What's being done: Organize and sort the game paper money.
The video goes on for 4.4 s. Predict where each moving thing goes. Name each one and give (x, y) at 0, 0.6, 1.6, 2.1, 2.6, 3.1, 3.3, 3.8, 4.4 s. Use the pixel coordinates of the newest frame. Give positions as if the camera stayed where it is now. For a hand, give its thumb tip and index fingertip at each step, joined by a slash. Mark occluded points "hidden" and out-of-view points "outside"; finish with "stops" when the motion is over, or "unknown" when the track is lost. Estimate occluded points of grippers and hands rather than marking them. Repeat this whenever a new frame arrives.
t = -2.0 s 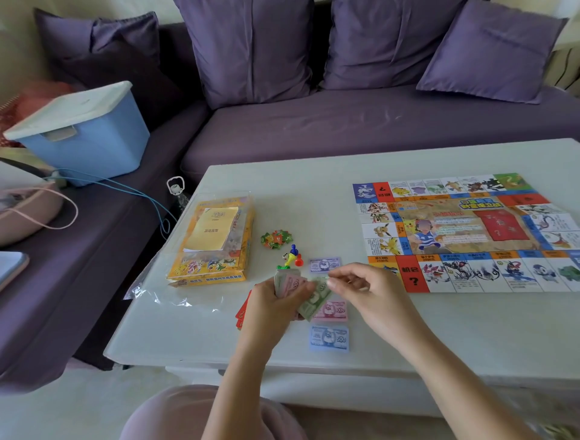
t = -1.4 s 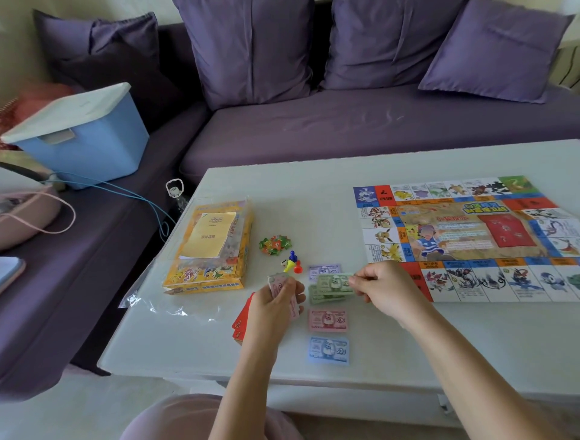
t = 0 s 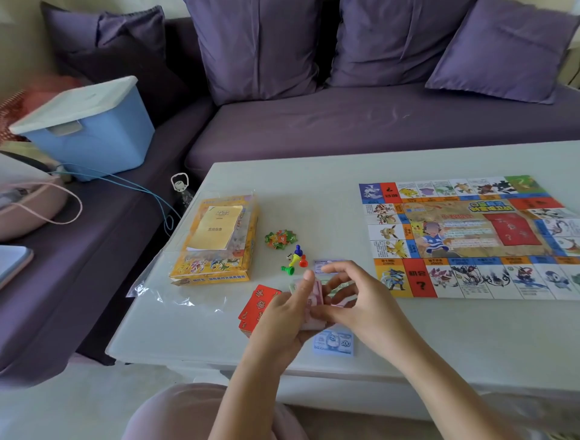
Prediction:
stack of mixed play money: (310, 302) (306, 289) (289, 296) (295, 301) (293, 296) (302, 283) (307, 283) (278, 297) (285, 317)
pink play banknote: (312, 300) (334, 296) (346, 300) (335, 314) stops
blue play banknote: hidden hidden (297, 291) (302, 296) (300, 292) (340, 296) (340, 290) (354, 302) (332, 342)
pink play banknote: hidden hidden hidden hidden hidden hidden hidden (300, 285) (305, 308)
left hand: (314, 274)/(330, 293) (333, 301)/(333, 290) (289, 287)/(296, 292) (294, 291)/(302, 300) (294, 287)/(300, 294) (331, 293)/(328, 289) (332, 295)/(330, 288) (295, 294)/(298, 299) (297, 313)/(301, 317)
right hand: (309, 308)/(319, 269) (333, 304)/(335, 286) (359, 304)/(362, 315) (352, 304)/(364, 310) (363, 301)/(361, 309) (341, 302)/(342, 297) (340, 294)/(339, 295) (353, 294)/(342, 286) (334, 334)/(333, 316)

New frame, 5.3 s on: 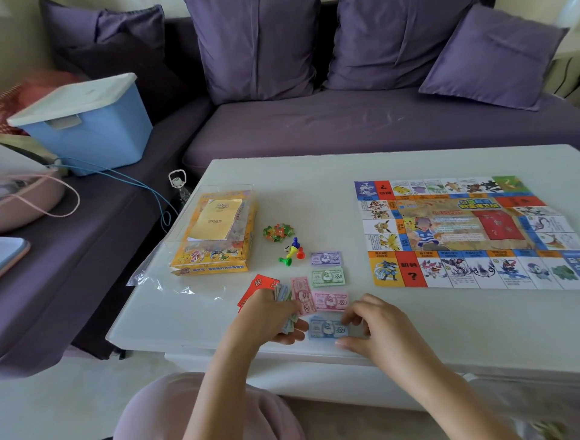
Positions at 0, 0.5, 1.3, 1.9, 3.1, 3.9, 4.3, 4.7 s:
stack of mixed play money: (285, 305) (285, 306) (286, 304) (290, 275) (293, 286) (303, 281) (289, 280) (294, 282)
pink play banknote: (304, 296) (304, 296) (304, 296) (318, 262) (332, 302) stops
green play banknote: hidden hidden hidden (295, 269) (299, 281) (325, 276) (340, 259) (328, 277)
blue play banknote: hidden hidden hidden hidden hidden (305, 279) (292, 281) (296, 282)
left hand: (298, 302)/(300, 306) (299, 302)/(299, 308) (300, 301)/(300, 308) (313, 273)/(314, 277) (303, 285)/(305, 289) (336, 288)/(331, 286) (287, 266)/(304, 274) (292, 265)/(305, 272)
right hand: (330, 338)/(335, 316) (319, 334)/(323, 307) (323, 337)/(320, 319) (325, 276)/(324, 275) (359, 289)/(354, 297) (328, 278)/(326, 279) (340, 251)/(331, 248) (321, 269)/(321, 268)

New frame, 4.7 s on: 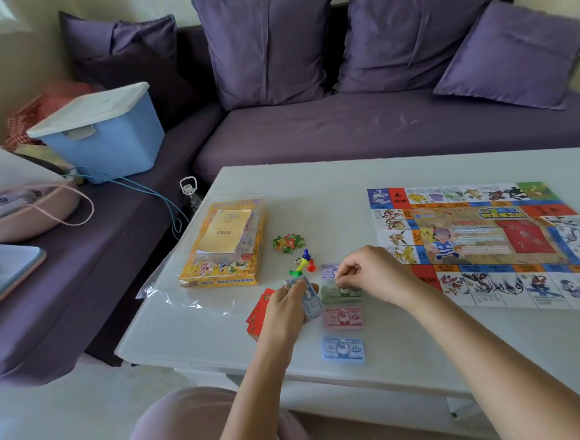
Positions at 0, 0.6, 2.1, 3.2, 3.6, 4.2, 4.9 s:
stack of mixed play money: (304, 298) (308, 297) (302, 332) (296, 305) (309, 297) (299, 271) (302, 276)
blue play banknote: (307, 298) (311, 298) (344, 349) stops
purple play banknote: hidden hidden (303, 336) (300, 310) (327, 304) (345, 251) (337, 268)
green play banknote: hidden hidden hidden hidden (306, 293) (300, 271) (304, 277)
left hand: (302, 280)/(316, 288) (305, 279)/(313, 289) (311, 317)/(312, 336) (309, 284)/(314, 301) (346, 301)/(326, 313) (300, 259)/(318, 266) (303, 261)/(314, 267)
right hand: (333, 284)/(333, 282) (328, 285)/(337, 281) (359, 338)/(370, 339) (347, 366)/(360, 353) (339, 296)/(336, 299) (358, 244)/(360, 255) (355, 261)/(366, 278)

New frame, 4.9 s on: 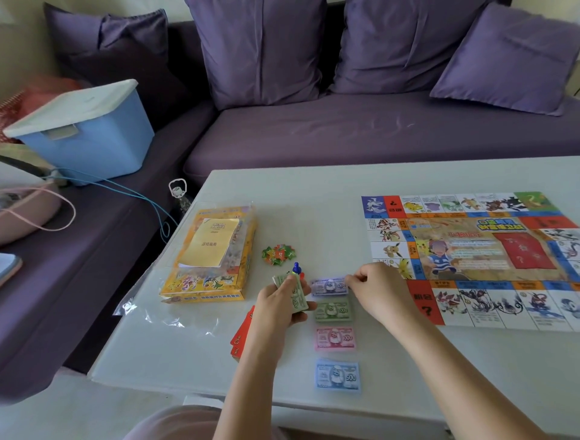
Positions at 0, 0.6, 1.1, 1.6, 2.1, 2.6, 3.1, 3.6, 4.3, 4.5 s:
stack of mixed play money: (292, 292) (293, 293) (300, 287) (304, 292) (297, 300) (299, 291) (299, 295) (303, 294) (290, 298) (290, 300)
purple play banknote: (329, 286) (328, 287) (321, 297) stops
green play banknote: (294, 293) (295, 293) (306, 289) (333, 304) (342, 282) (357, 320) (334, 313) stops
green play banknote: hidden hidden hidden (306, 292) (299, 301) (321, 306) (329, 313) stops
blue play banknote: hidden hidden hidden hidden hidden (337, 297) (310, 293) (314, 293) (291, 297) (291, 299)
left hand: (292, 276)/(304, 282) (296, 277)/(308, 285) (328, 277)/(318, 295) (339, 295)/(323, 311) (297, 280)/(317, 292) (324, 297)/(318, 295) (328, 303)/(324, 296) (331, 300)/(327, 293) (301, 293)/(307, 306) (301, 294)/(308, 307)
right hand: (348, 275)/(359, 295) (353, 273)/(355, 284) (337, 261)/(334, 276) (340, 291)/(334, 293) (349, 284)/(338, 279) (345, 301)/(335, 284) (326, 291)/(326, 277) (332, 293)/(330, 295) (340, 294)/(350, 294) (347, 296)/(353, 298)

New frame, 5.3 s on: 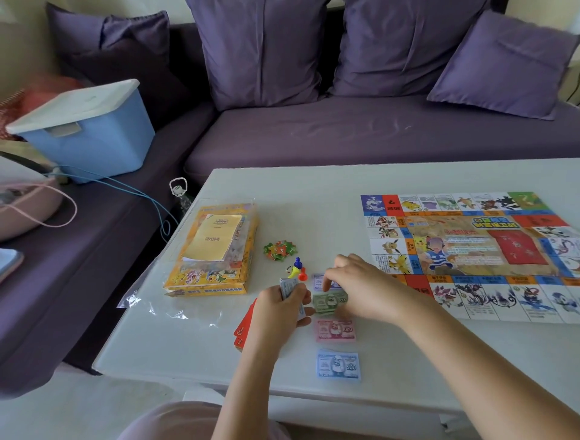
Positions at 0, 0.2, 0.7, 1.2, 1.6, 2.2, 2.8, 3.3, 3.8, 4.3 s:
stack of mixed play money: (293, 294) (292, 294) (293, 294) (291, 293) (292, 288) (303, 292) (288, 356) (294, 355) (293, 338) (316, 320)
blue play banknote: (294, 294) (293, 294) (294, 294) (293, 295) (294, 289) (325, 281) (339, 364) stops
pink play banknote: hidden hidden hidden hidden hidden (305, 291) (289, 356) (295, 354) (295, 337) (333, 312)
left hand: (301, 284)/(308, 294) (301, 283)/(309, 294) (302, 284)/(311, 295) (297, 275)/(307, 284) (295, 280)/(307, 276) (320, 281)/(328, 285) (298, 337)/(307, 358) (302, 333)/(312, 354) (303, 320)/(312, 336) (335, 301)/(339, 315)
right hand: (333, 299)/(319, 284) (333, 297)/(321, 286) (324, 306)/(319, 288) (336, 274)/(334, 275) (340, 272)/(338, 273) (329, 285)/(326, 281) (336, 360)/(331, 348) (331, 374)/(326, 346) (324, 350)/(324, 342) (333, 320)/(335, 319)

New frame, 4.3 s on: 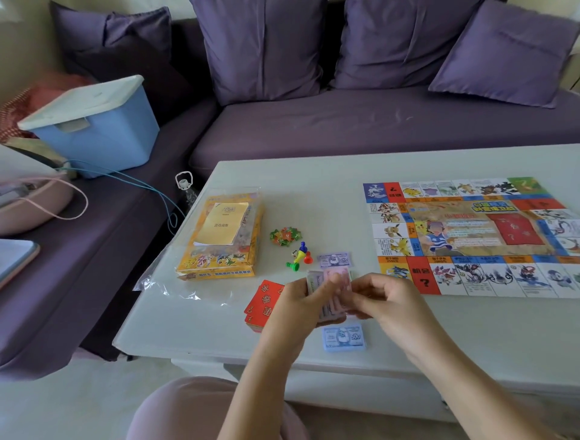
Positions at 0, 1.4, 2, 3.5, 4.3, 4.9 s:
stack of mixed play money: (322, 295) (305, 303) (307, 301) (298, 270) (289, 263) (289, 264)
pink play banknote: (338, 289) (340, 307) stops
purple play banknote: (321, 296) (312, 299) (313, 298) (333, 256) (330, 259) (330, 263)
green play banknote: hidden hidden hidden (302, 267) (292, 259) (293, 259)
left hand: (339, 277)/(344, 290) (310, 289)/(311, 301) (312, 290)/(313, 301) (301, 258)/(302, 266) (288, 250)/(299, 252) (292, 259)/(299, 255)
right hand: (338, 295)/(340, 294) (337, 298)/(342, 289) (339, 306)/(330, 290) (338, 252)/(347, 252) (335, 265)/(320, 250) (324, 257)/(314, 245)

